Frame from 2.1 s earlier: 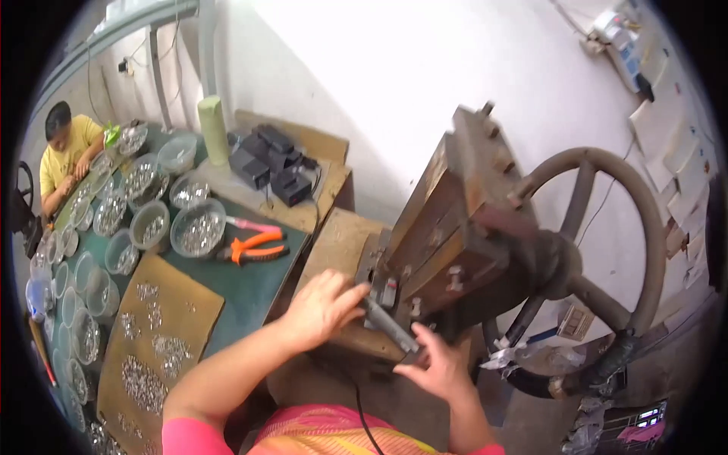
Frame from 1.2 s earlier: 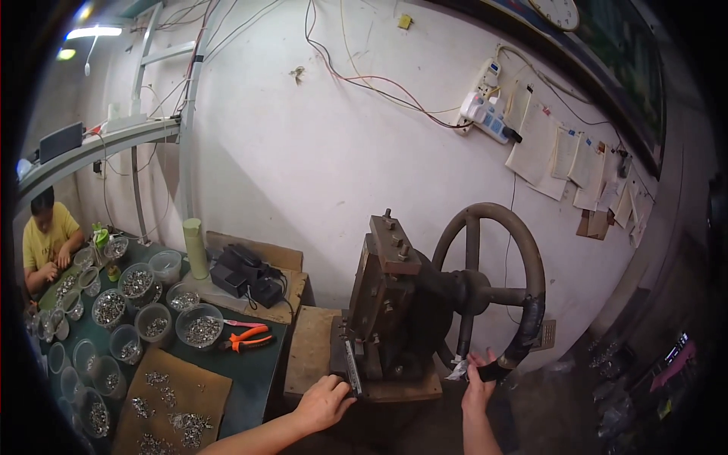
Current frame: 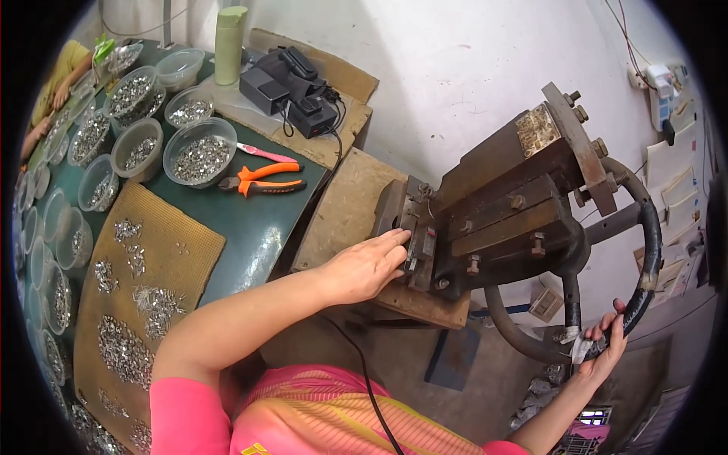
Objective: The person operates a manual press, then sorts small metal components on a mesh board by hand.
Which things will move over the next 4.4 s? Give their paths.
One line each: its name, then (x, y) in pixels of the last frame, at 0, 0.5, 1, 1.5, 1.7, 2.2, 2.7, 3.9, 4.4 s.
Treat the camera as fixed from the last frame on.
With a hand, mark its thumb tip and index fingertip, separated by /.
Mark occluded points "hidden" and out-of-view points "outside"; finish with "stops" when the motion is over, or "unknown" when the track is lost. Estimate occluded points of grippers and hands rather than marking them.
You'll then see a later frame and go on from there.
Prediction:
long slotted metal jig: (407, 248) (405, 244) (403, 245) (406, 245) (404, 245) (406, 244) (410, 247) hidden (187, 387)
left hand: (399, 273)/(397, 258) (405, 278)/(404, 235) (404, 279)/(404, 233) (404, 280)/(403, 233) (404, 279)/(404, 234) (406, 279)/(404, 234) (422, 279)/(412, 230) (186, 438)/(169, 430) (207, 383)/(179, 373)
right hand: (621, 315)/(618, 300) (584, 331)/(601, 323) (630, 294)/(628, 294) (635, 284)/(633, 279) (630, 300)/(628, 295) (642, 279)/(637, 274) (614, 315)/(618, 308) (190, 339)/(177, 335) (205, 356)/(186, 346)

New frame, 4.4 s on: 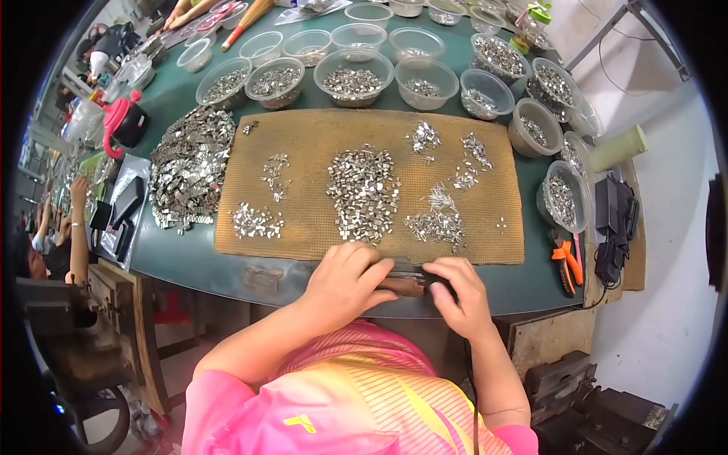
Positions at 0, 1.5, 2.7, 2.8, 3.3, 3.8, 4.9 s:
left hand: (393, 297)/(396, 268) (328, 276)/(332, 256) (340, 274)/(348, 260) (347, 277)/(355, 263) stops
right hand: (427, 289)/(429, 266) (441, 286)/(444, 271) (462, 191)/(460, 180) (455, 182)/(454, 176) (458, 182)/(456, 178) (457, 200)/(459, 192) (517, 245)/(519, 239)

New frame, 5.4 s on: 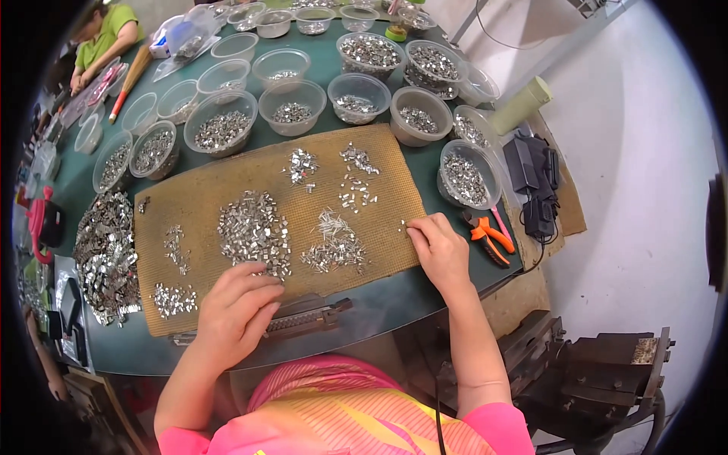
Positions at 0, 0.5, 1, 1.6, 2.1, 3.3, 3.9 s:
left hand: (271, 303)/(276, 289) (387, 231)/(388, 224) (398, 223)/(400, 216) (401, 223)/(399, 216) (372, 230)/(371, 222) (307, 323)/(306, 313) (309, 330)/(306, 312)
right hand: (411, 229)/(412, 225) (417, 237)/(421, 234) (419, 235)/(423, 231) (422, 238)/(423, 233) (416, 240)/(420, 239) (327, 318)/(323, 309) (411, 239)/(414, 236)

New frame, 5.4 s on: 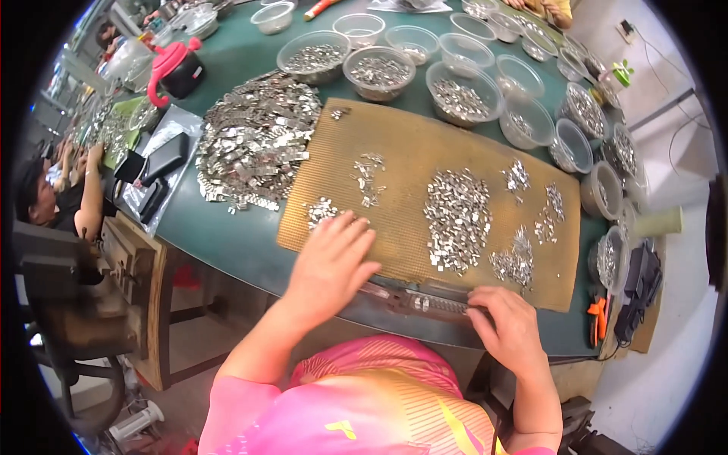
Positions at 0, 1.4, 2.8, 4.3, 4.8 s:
left hand: (369, 265)/(369, 232) (356, 245)/(362, 236) (410, 282)/(412, 275) (361, 265)/(361, 258) (360, 263)/(363, 252)
right hand: (470, 313)/(475, 303) (387, 239)/(391, 232) (464, 317)/(468, 308) (394, 255)/(385, 247) (387, 255)/(387, 250)

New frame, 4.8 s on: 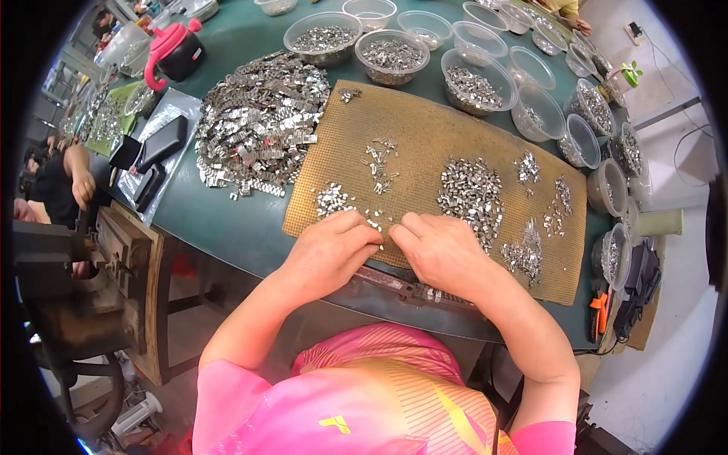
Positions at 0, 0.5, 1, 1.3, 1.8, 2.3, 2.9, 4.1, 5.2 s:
long slotted metal jig: (436, 296) (439, 294) (445, 295) (454, 301) (435, 294) (421, 293) (421, 293) (437, 294) (436, 295)
left hand: (374, 252)/(377, 241) (371, 245)/(372, 239) (434, 293)/(438, 286) (445, 305)/(454, 297) (376, 251)/(380, 241) (366, 234)/(369, 226) (372, 234)/(375, 225) (410, 263)/(410, 255) (384, 226)/(385, 219)
right hand: (402, 245)/(402, 239) (468, 298)/(474, 292) (469, 307)/(474, 299) (468, 304)/(474, 297) (458, 298)/(467, 293) (396, 240)/(404, 234) (400, 242)/(404, 237) (461, 303)/(464, 296) (455, 305)/(465, 297)

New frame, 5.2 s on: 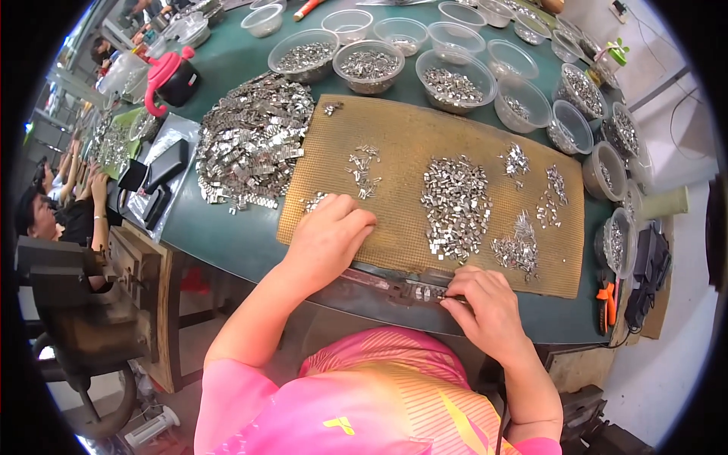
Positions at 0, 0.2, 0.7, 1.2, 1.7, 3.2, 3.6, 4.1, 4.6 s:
long slotted metal jig: (423, 292) (424, 290) (439, 293) (449, 293) (451, 292) (451, 292) (473, 302) (450, 294) (453, 295)
left hand: (368, 227)/(368, 221) (369, 220)/(369, 215) (426, 298)/(429, 290) (429, 297)/(432, 285) (429, 272)/(437, 255) (440, 281)/(444, 271) (466, 300)/(473, 291) (441, 263)/(450, 255) (453, 265)/(460, 258)
right hand: (445, 302)/(454, 293) (452, 295)/(455, 289) (453, 299)/(458, 286) (472, 273)/(469, 260) (482, 288)/(475, 272) (478, 277)/(481, 270) (482, 270)/(487, 265) (481, 295)/(481, 285) (477, 260)/(487, 256)

